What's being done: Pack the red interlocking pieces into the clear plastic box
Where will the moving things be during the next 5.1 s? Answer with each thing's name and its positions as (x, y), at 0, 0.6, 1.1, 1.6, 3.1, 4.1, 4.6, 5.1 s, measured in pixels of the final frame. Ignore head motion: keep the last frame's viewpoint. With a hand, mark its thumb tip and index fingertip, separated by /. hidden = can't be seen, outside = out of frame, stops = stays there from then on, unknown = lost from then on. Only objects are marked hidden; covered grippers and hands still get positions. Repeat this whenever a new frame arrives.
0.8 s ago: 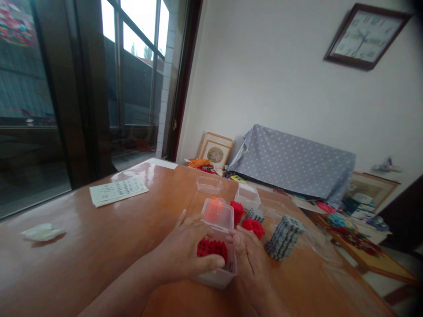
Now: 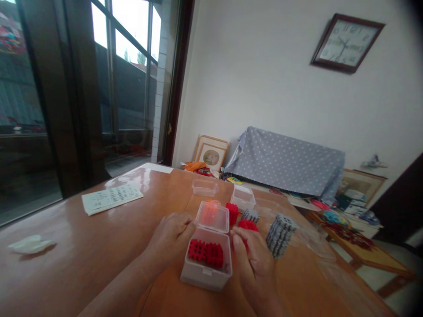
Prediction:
red interlocking piece: (249, 225) (249, 227) (252, 226) (226, 226) (205, 241) (199, 250) stops
left hand: (195, 222)/(193, 234) (200, 224)/(196, 236) (201, 225)/(196, 236) (205, 227)/(206, 226) (195, 227)/(200, 225) (192, 231)/(199, 229) stops
right hand: (237, 242)/(233, 233) (251, 228)/(263, 217) (254, 228)/(261, 219) (229, 239)/(239, 219) (211, 251)/(213, 238) (203, 257)/(208, 252) (227, 237)/(220, 235) (207, 250)/(196, 246)

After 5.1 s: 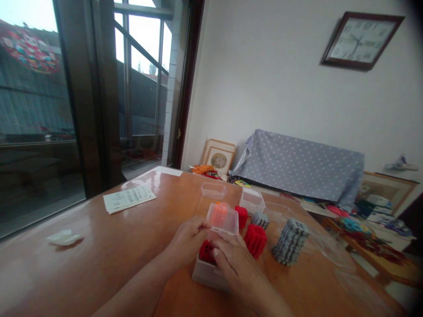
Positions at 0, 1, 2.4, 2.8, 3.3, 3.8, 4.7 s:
red interlocking piece: (257, 232) (257, 232) (259, 231) (243, 226) (221, 239) (220, 245) (225, 249)
left hand: (203, 232)/(211, 232) (209, 237)/(218, 239) (209, 227)/(212, 232) (212, 228)/(215, 230) (216, 232)/(215, 227) (220, 234)/(216, 230) (211, 230)/(212, 232)
right hand: (217, 250)/(207, 245) (229, 241)/(220, 239) (256, 232)/(266, 215) (242, 236)/(255, 207) (221, 255)/(226, 220) (215, 259)/(216, 228) (223, 258)/(222, 245)

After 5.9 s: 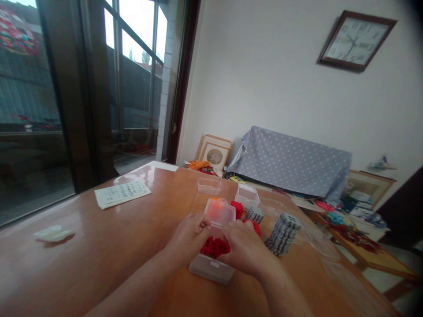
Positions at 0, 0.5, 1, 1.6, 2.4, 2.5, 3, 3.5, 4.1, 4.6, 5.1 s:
red interlocking piece: (254, 226) (254, 226) (254, 226) (254, 226) (255, 225) (256, 223) (227, 227) (216, 231) (212, 236) (209, 240) (208, 242)
left hand: (206, 229)/(210, 228) (206, 229)/(210, 230) (205, 228)/(208, 231) (206, 221)/(207, 226) (207, 222)/(207, 228) (207, 222)/(208, 227) (214, 222)/(212, 222) (212, 222)/(209, 223) (208, 218)/(206, 221) stops
right hand: (219, 256)/(222, 239) (223, 251)/(224, 239) (222, 244)/(226, 238) (263, 224)/(262, 217) (250, 229)/(256, 212) (251, 228)/(259, 211) (223, 239)/(231, 211) (219, 245)/(220, 221) (216, 249)/(218, 231) (210, 254)/(212, 235) (210, 253)/(209, 232)

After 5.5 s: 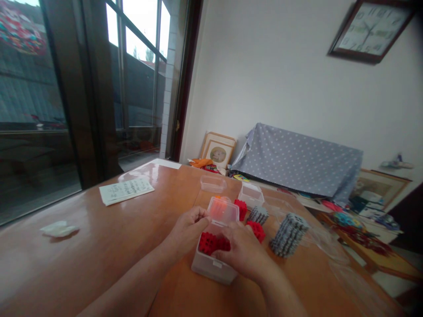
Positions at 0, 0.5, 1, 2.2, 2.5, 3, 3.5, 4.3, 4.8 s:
red interlocking piece: (257, 230) (257, 230) (257, 230) (257, 230) (257, 230) (257, 230) (257, 230) (256, 228) (245, 229)
right hand: (215, 255)/(217, 239) (215, 252)/(214, 237) (215, 248)/(212, 238) (216, 243)/(206, 250) (217, 238)/(207, 244) (253, 225)/(246, 221) (271, 224)/(268, 215) (259, 234)/(258, 217) (247, 238)/(246, 219)

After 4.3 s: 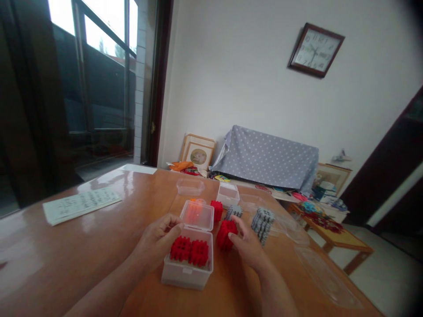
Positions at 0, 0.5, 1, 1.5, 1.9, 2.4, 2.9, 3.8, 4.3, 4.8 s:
red interlocking piece: (228, 228) (215, 231) (199, 245) (198, 251) stops
left hand: (183, 225)/(181, 232) (185, 229)/(185, 234) (188, 237)/(191, 244) (189, 237)/(199, 247) (185, 233)/(194, 240) (177, 222)/(175, 216) (182, 233)/(183, 220) (177, 226)/(176, 216) (178, 225)/(176, 215) unknown
right hand: (231, 233)/(231, 217) (217, 239)/(217, 220) (201, 256)/(201, 247) (198, 257)/(197, 244) (202, 252)/(202, 259) (200, 260)/(204, 212) (199, 267)/(196, 215) (240, 224)/(239, 216) (230, 234)/(235, 215) (231, 232)/(237, 213)

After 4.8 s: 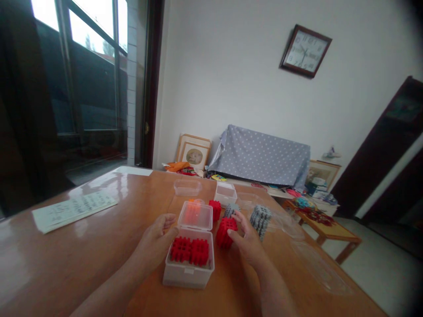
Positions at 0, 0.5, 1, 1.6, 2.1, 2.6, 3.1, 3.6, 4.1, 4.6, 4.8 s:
red interlocking piece: (228, 226) (198, 234) (178, 247) (177, 249) (181, 251) stops
right hand: (230, 230)/(235, 211) (203, 241)/(202, 227) (181, 255)/(178, 246) (180, 258)/(175, 254) (197, 242)/(192, 243) (187, 255)/(188, 265) (204, 238)/(196, 234) (197, 249)/(191, 236) (197, 245)/(188, 240) (223, 224)/(215, 226) (240, 216)/(235, 214)

